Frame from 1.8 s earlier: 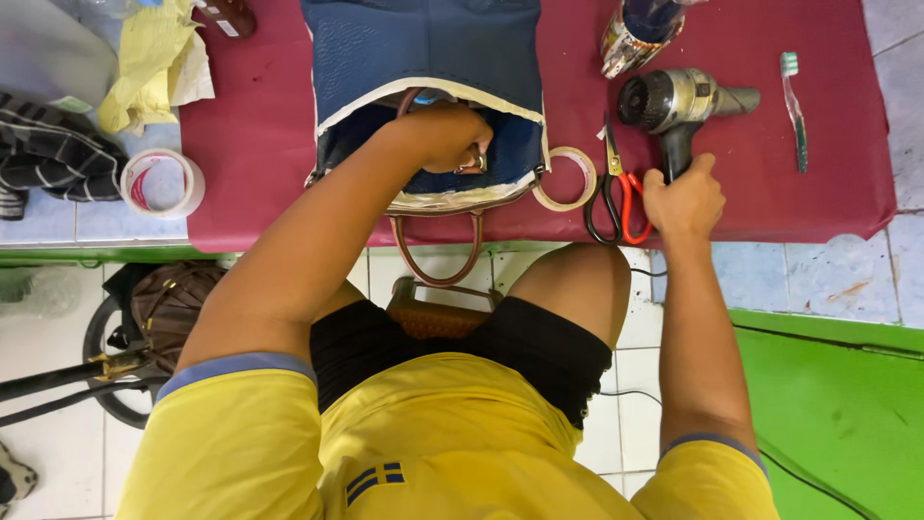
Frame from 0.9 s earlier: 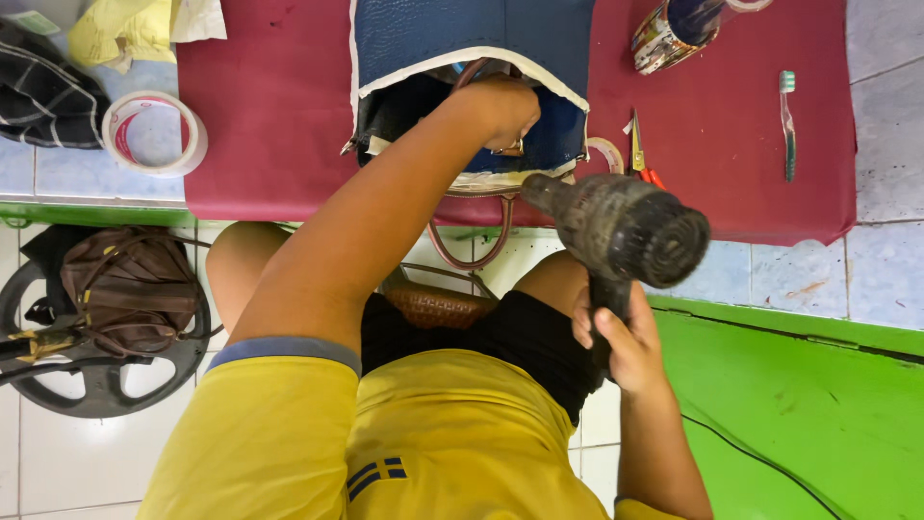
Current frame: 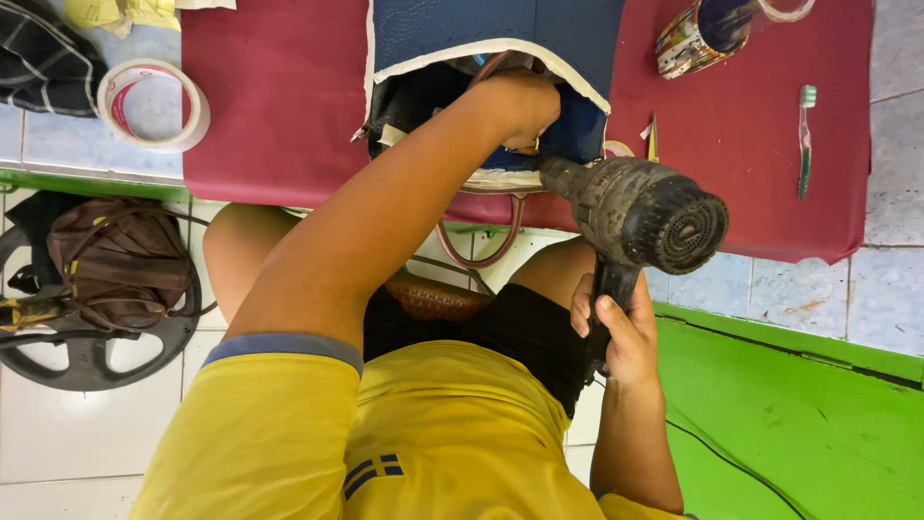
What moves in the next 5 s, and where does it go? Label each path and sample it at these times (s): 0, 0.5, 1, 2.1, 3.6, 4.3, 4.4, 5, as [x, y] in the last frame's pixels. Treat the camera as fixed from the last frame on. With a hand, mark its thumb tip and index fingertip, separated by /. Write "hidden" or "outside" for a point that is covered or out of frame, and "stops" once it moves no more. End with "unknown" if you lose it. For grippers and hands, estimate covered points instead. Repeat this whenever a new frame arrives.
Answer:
black and grey hair dryer: [635, 217] [626, 215] [623, 208] [645, 226] [647, 200] [618, 197] [615, 196] [590, 197]
left hand: [509, 148]/[522, 151] [509, 141]/[527, 151] [506, 140]/[521, 151] [521, 116]/[517, 127] [533, 123]/[527, 122] [526, 119]/[521, 120] [524, 120]/[523, 121] [519, 115]/[531, 116]
right hand: [603, 308]/[602, 285] [595, 307]/[593, 283] [594, 300]/[593, 270] [616, 317]/[611, 288] [609, 295]/[614, 273] [592, 292]/[595, 263] [590, 293]/[592, 267] [570, 292]/[572, 262]

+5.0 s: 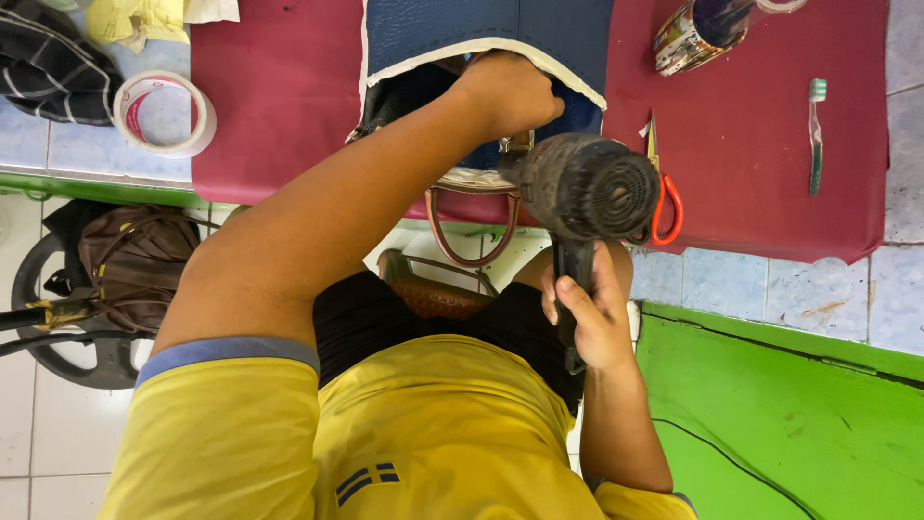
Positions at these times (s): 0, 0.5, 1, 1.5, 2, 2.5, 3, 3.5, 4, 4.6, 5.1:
black and grey hair dryer: [580, 192] [549, 188] [541, 182] [543, 184] [568, 195] [609, 201] [629, 181] [665, 181] [692, 187] [604, 223] [519, 240]
left hand: [514, 115]/[527, 116] [518, 112]/[526, 118] [525, 112]/[525, 117] [527, 115]/[524, 118] [520, 113]/[525, 116] [515, 110]/[521, 117] [515, 112]/[522, 121] [533, 108]/[529, 107] [526, 108]/[523, 109] [530, 112]/[528, 112] [519, 116]/[521, 115]
right hand: [561, 287]/[564, 258] [538, 284]/[537, 256] [530, 276]/[526, 245] [531, 276]/[529, 250] [548, 286]/[551, 265] [580, 295]/[587, 276] [597, 278]/[602, 265] [621, 291]/[626, 266] [646, 294]/[642, 272] [579, 313]/[596, 281] [527, 325]/[557, 291]

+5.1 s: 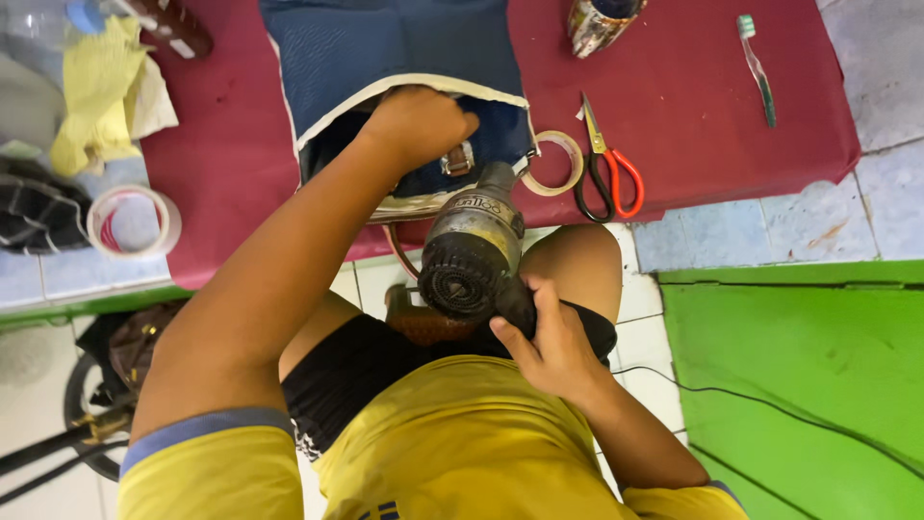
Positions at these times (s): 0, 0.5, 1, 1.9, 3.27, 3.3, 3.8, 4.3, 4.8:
black and grey hair dryer: [474, 253] [550, 186] [610, 134] [598, 140] [531, 198] [530, 196] [490, 197] [462, 201] [519, 202]
right hand: [500, 332]/[525, 292] [557, 280]/[565, 255] [597, 236]/[592, 220] [595, 243]/[590, 227] [552, 291]/[538, 262] [550, 292]/[536, 262] [519, 286]/[504, 249] [496, 289]/[480, 251] [540, 295]/[533, 274]

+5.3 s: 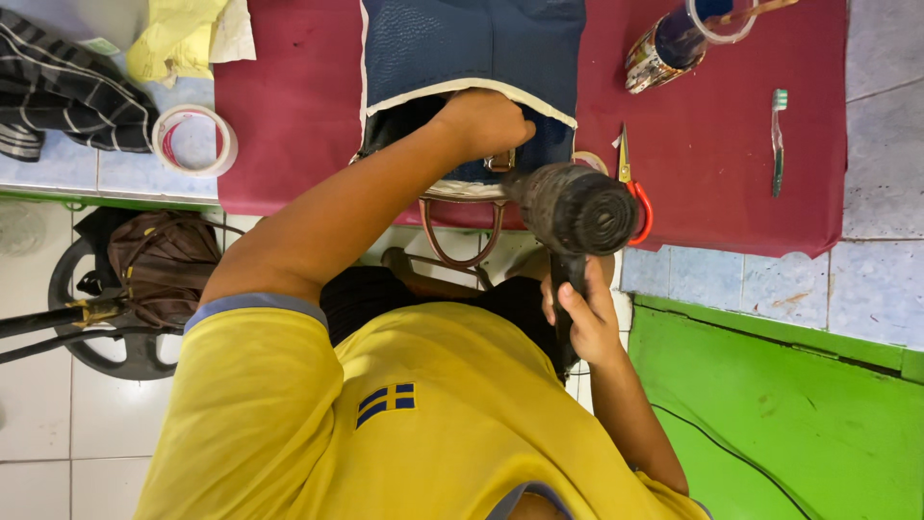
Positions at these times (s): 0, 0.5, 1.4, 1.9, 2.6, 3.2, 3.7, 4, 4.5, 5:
black and grey hair dryer: [575, 211] [510, 226] [520, 240] [618, 195] [641, 180] [626, 195] [592, 215] [570, 224] [530, 215] [518, 226]
left hand: [492, 137]/[507, 138] [497, 138]/[507, 136] [493, 141]/[503, 137] [496, 137]/[503, 136] [492, 140]/[506, 138] [508, 139]/[511, 140] [511, 137]/[509, 140] [515, 137]/[510, 141] [492, 143]/[506, 138] [496, 139]/[509, 137]
right hand: [563, 293]/[558, 269] [519, 299]/[520, 270] [532, 317]/[552, 284] [599, 279]/[599, 248] [618, 271]/[616, 248] [608, 280]/[603, 260] [585, 297]/[575, 268] [564, 301]/[558, 261] [531, 296]/[523, 269] [522, 299]/[514, 257]

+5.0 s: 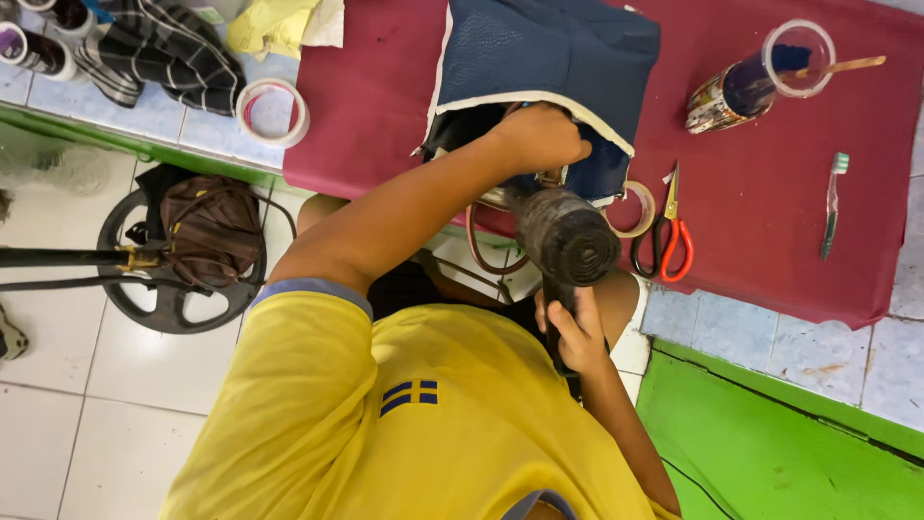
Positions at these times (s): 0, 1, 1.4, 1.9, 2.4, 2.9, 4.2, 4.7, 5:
black and grey hair dryer: [563, 238] [564, 237] [604, 253] [622, 253] [688, 234] [700, 198] [612, 243] [593, 237] [567, 222]
right hand: [556, 309]/[553, 268] [558, 313]/[552, 278] [583, 328]/[579, 298] [598, 328]/[600, 304] [643, 311]/[642, 298] [656, 283]/[656, 278] [592, 320]/[594, 300] [574, 311]/[577, 276] [556, 297]/[558, 260]

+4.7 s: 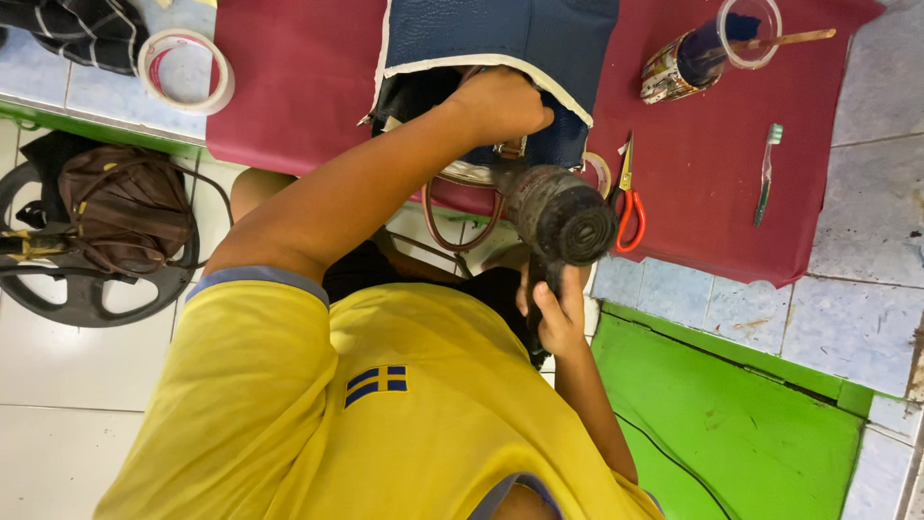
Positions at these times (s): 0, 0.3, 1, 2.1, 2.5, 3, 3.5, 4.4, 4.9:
black and grey hair dryer: [557, 215] [530, 200] [529, 197] [591, 233] [595, 225] [653, 185] [641, 202] [517, 229] [512, 220]
left hand: [510, 122]/[522, 126] [511, 140]/[524, 125] [509, 127]/[525, 122] [506, 119]/[520, 123] [503, 122]/[517, 124] [500, 124]/[517, 127] [505, 176]/[511, 176] [296, 354]/[295, 336] [296, 361]/[283, 338]
right hand: [540, 292]/[542, 255] [522, 279]/[522, 240] [522, 277]/[518, 243] [563, 307]/[565, 281] [569, 303]/[571, 275] [611, 266]/[613, 259] [609, 279]/[607, 260] [509, 295]/[491, 273] [503, 286]/[486, 254]

